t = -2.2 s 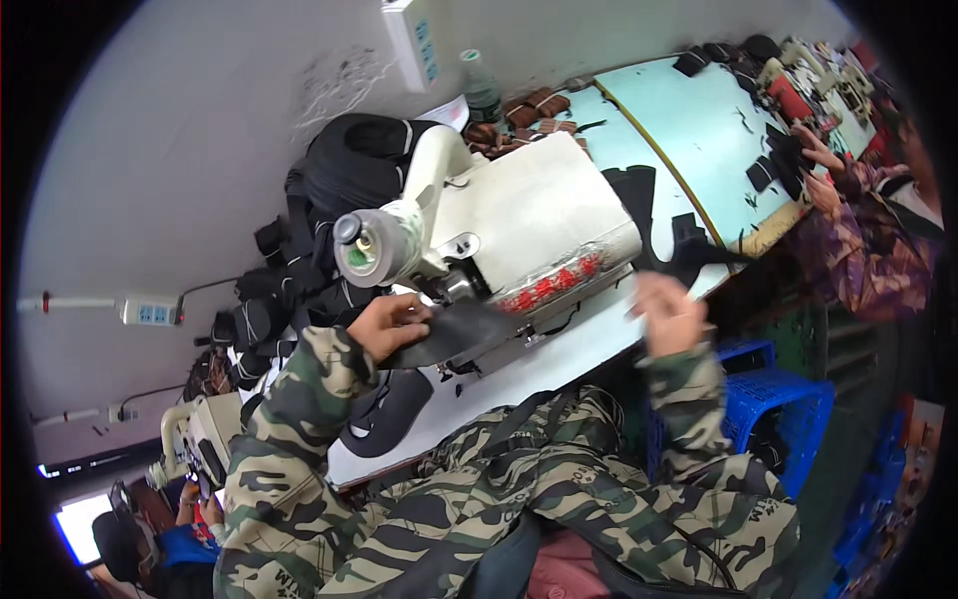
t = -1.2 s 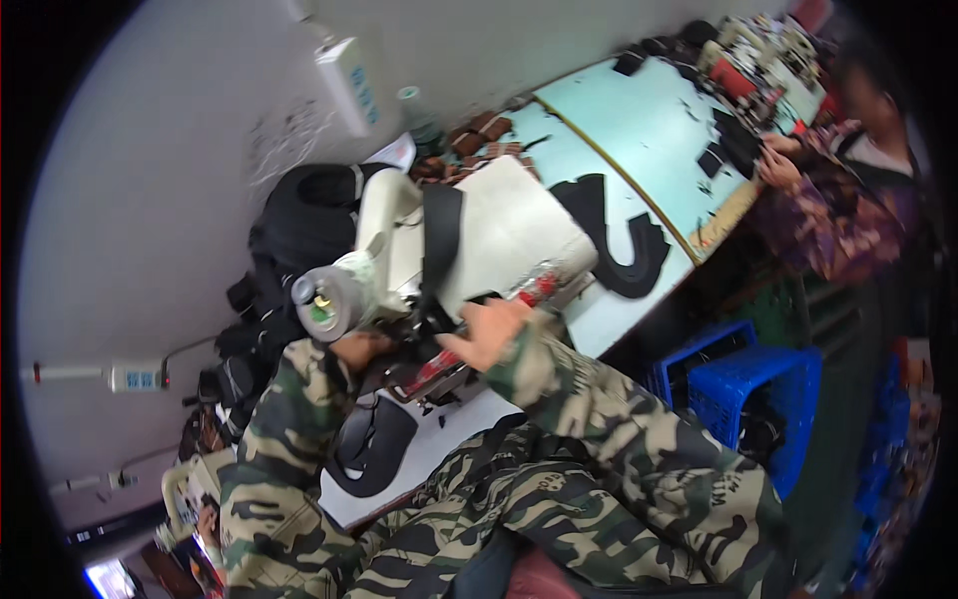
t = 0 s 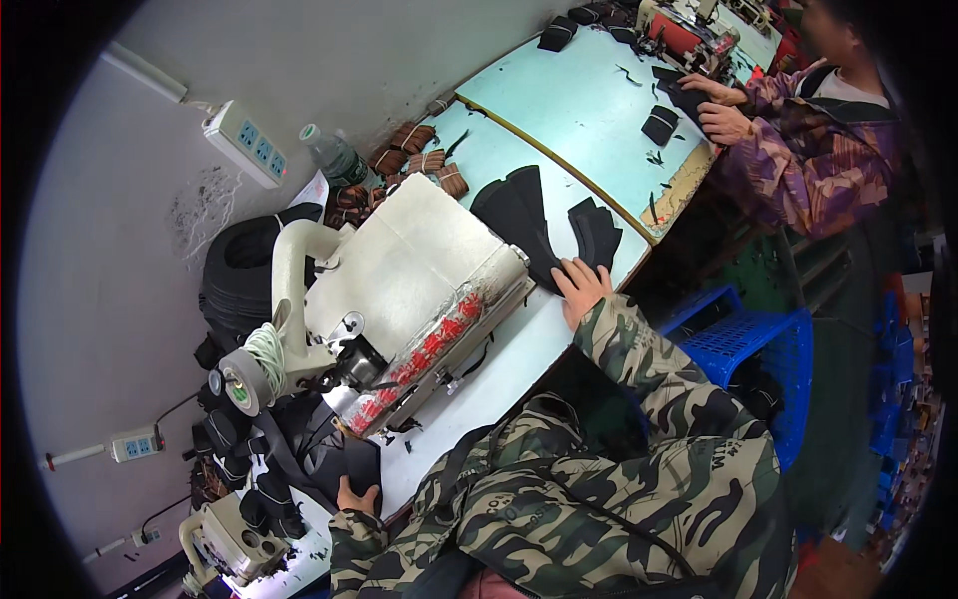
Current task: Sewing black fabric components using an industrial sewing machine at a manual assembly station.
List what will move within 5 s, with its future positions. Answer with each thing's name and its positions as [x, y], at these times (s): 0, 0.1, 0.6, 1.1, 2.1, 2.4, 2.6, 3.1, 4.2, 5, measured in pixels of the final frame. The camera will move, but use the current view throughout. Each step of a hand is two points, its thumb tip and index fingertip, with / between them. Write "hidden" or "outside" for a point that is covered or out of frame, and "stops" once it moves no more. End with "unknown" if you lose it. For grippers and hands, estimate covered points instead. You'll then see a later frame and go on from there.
small stack of curved black fabric pieces: [353, 467] [350, 466] [309, 471] [325, 490] [363, 459] [346, 445] [352, 432] [363, 428] [356, 463] [357, 422]
curved black fabric piece: hidden hidden hidden hidden hidden [394, 383] [413, 355] [367, 292] hidden hidden
curved black fabric piece: hidden hidden hidden hidden hidden hidden hidden hidden [389, 398] [369, 297]
left hand: [376, 489]/[348, 477] [364, 485]/[342, 473] [298, 476]/[309, 455] [339, 469]/[351, 461] [375, 433]/[388, 423] [351, 393]/[358, 396] [343, 379]/[350, 383] [343, 362]/[348, 364] [355, 406]/[359, 410] [346, 360]/[351, 361]
right hand: [567, 295]/[556, 270] [545, 300]/[539, 280] [315, 357]/[310, 329] [485, 318]/[492, 316] [416, 415]/[419, 407] [410, 384]/[415, 382] [412, 383]/[416, 381] [366, 370]/[381, 336] [420, 376]/[424, 379] [367, 368]/[388, 344]

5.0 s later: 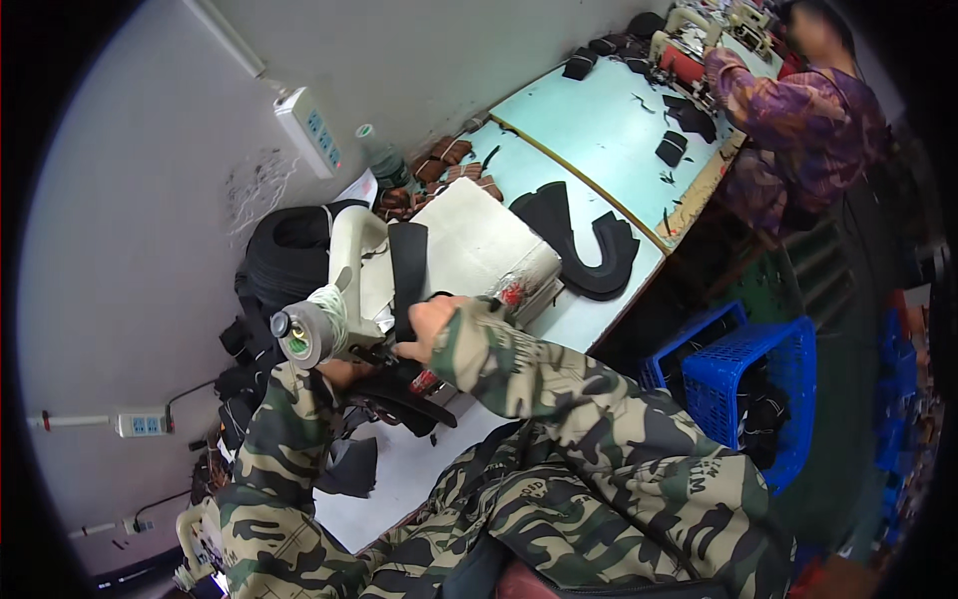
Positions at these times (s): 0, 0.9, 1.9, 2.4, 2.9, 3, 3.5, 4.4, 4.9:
small stack of curved black fabric pieces: [392, 401] [393, 426] [394, 397] [389, 386] [386, 436] [391, 438] [392, 428] [414, 377] [415, 331]
curved black fabric piece: [409, 288] [537, 240] hidden hidden hidden hidden hidden hidden hidden
curved black fabric piece: hidden hidden [427, 307] [419, 272] [618, 211] hidden hidden hidden hidden
left hand: [378, 349]/[382, 352] [384, 413]/[391, 407] [379, 360]/[382, 358] [376, 362]/[378, 357] [366, 433]/[375, 423] [370, 444]/[377, 432] [368, 449]/[373, 436] [379, 368]/[384, 372] [383, 365]/[386, 370]
right hand: [406, 349]/[427, 329] [567, 230]/[561, 182] [460, 362]/[465, 351] [384, 321]/[390, 302] [657, 197]/[646, 170] [658, 168]/[667, 131] [561, 337]/[556, 311] [439, 357]/[439, 356] [460, 329]/[449, 314]

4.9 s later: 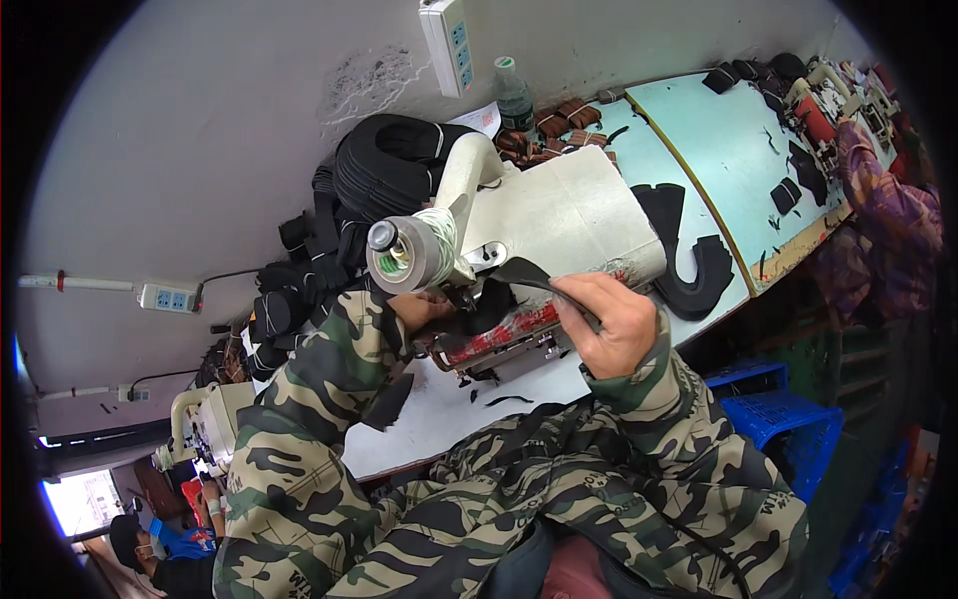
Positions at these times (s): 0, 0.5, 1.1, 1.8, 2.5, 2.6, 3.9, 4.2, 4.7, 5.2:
small stack of curved black fabric pieces: [509, 285] [551, 285] [544, 398] [595, 335] [700, 287] [687, 293] hidden hidden hidden hidden
pile of U-shaped black fabric pieces: [683, 294] [683, 294] [683, 294] [683, 294] [683, 294] [683, 294] [691, 218] stops
left hand: [455, 306]/[455, 312] [479, 310]/[485, 335] [542, 374]/[548, 393] [588, 342]/[588, 348] [668, 278]/[672, 267] [667, 280]/[666, 272] [395, 357]/[400, 355] [410, 303]/[416, 296] [418, 287]/[430, 296] [415, 286]/[428, 299]
right hand: [571, 302]/[567, 283] [597, 360]/[592, 334] [565, 385]/[563, 390] [601, 353]/[595, 344] [723, 266]/[723, 277] [718, 283]/[720, 289] [677, 266]/[673, 233] [618, 228]/[619, 195] [366, 246]/[374, 252] [540, 261]/[536, 251]

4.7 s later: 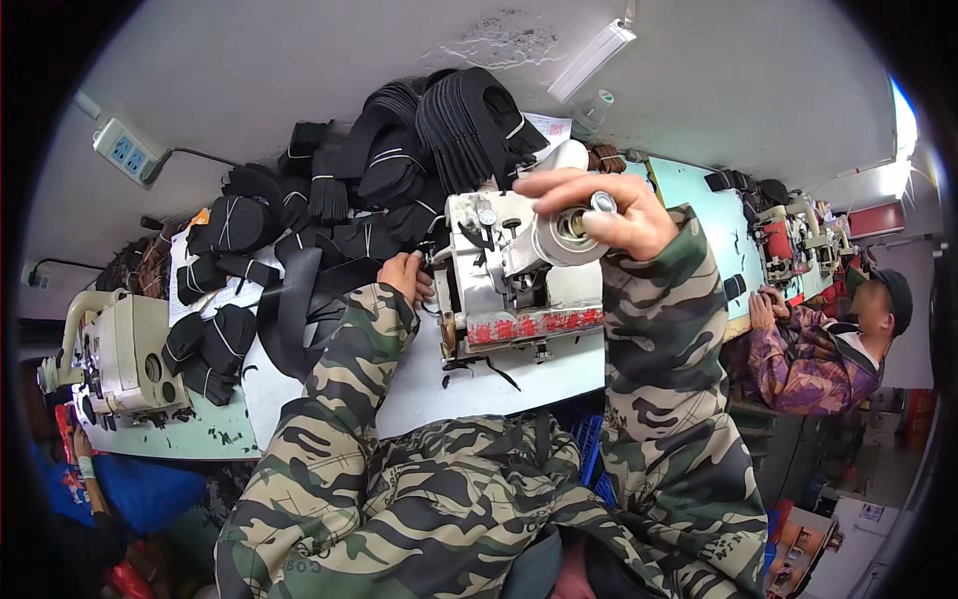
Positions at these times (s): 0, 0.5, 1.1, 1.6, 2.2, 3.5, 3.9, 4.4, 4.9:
thick stack of curved black fabric pieces: [307, 307] [307, 307] [307, 307] [307, 307] [347, 318] [410, 407] [590, 443] [659, 410] [697, 403]
left hand: [414, 254]/[420, 267] [411, 252]/[417, 269] [404, 246]/[411, 269] [407, 241]/[410, 256] [322, 324]/[287, 299] [307, 322]/[319, 317] [436, 333]/[433, 297] [587, 415]/[579, 379] [697, 434]/[702, 367]
right hand: [562, 210]/[543, 216] [625, 280]/[615, 270] [518, 353]/[527, 346] [521, 349]/[528, 342] [536, 344]/[542, 339] [420, 430]/[401, 417] [644, 443]/[574, 434] [672, 393]/[639, 385] [698, 385]/[663, 358]

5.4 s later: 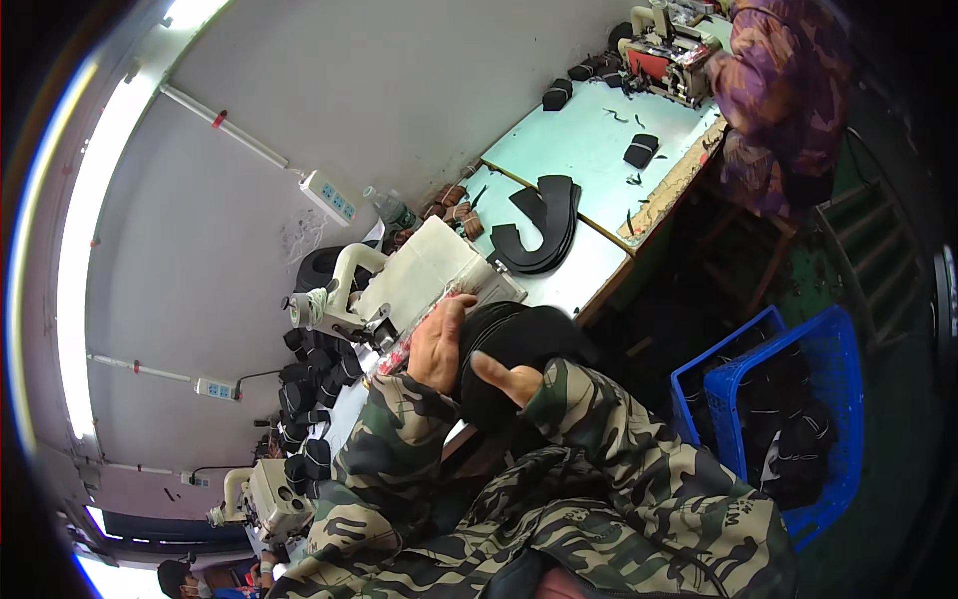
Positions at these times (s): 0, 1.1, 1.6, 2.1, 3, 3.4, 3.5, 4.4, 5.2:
thick stack of curved black fabric pieces: [509, 344] [494, 368] [386, 427] [389, 416] [414, 413] [406, 413] [405, 415] [415, 406] [417, 402]
left hand: [477, 319]/[464, 287] [481, 449]/[472, 424] [331, 410]/[357, 364] [354, 392]/[365, 374] [376, 374]/[384, 372] stops
right hand: [483, 349]/[464, 327] [494, 343]/[467, 360] [381, 454]/[394, 474] [383, 444]/[390, 425] unknown

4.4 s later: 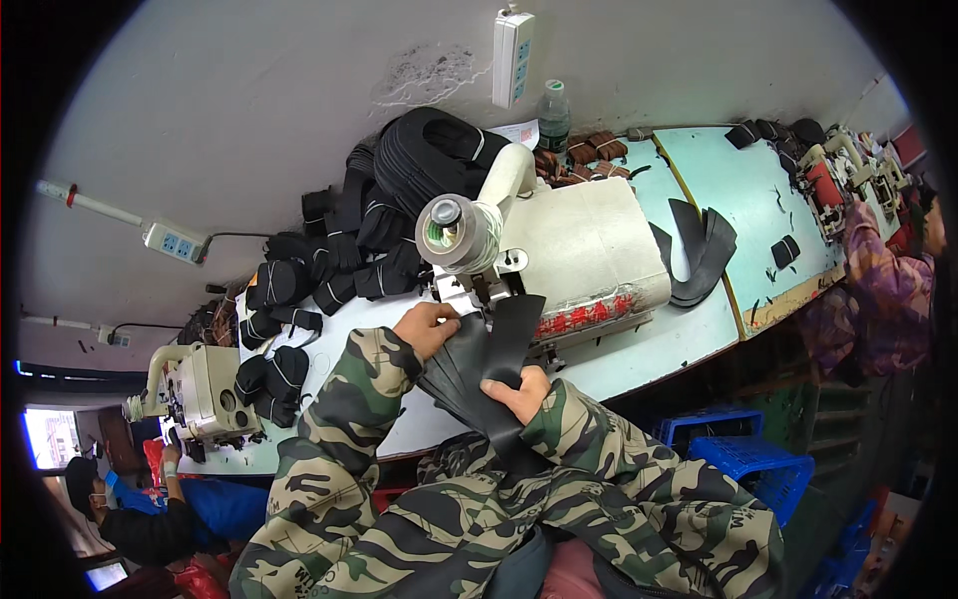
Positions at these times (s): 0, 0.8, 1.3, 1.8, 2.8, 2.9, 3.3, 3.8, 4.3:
thick stack of curved black fabric pieces: [491, 377] [493, 372] [504, 367] [487, 375] [506, 362] [501, 362] [508, 372] [498, 379] [505, 376]
left hand: [453, 323]/[454, 320] [458, 318]/[456, 318] [460, 321]/[464, 332] [457, 314]/[463, 313] [457, 320]/[457, 328] [456, 323]/[456, 330] [442, 401]/[438, 413] [443, 337]/[456, 301] [460, 322]/[462, 322]
right hand: [485, 385]/[484, 384] [489, 376]/[487, 374] [501, 377]/[496, 375] [489, 378]/[483, 375] [495, 371]/[491, 370] [494, 372]/[490, 371] [499, 377]/[488, 366] [513, 405]/[506, 394] [513, 390]/[511, 382]

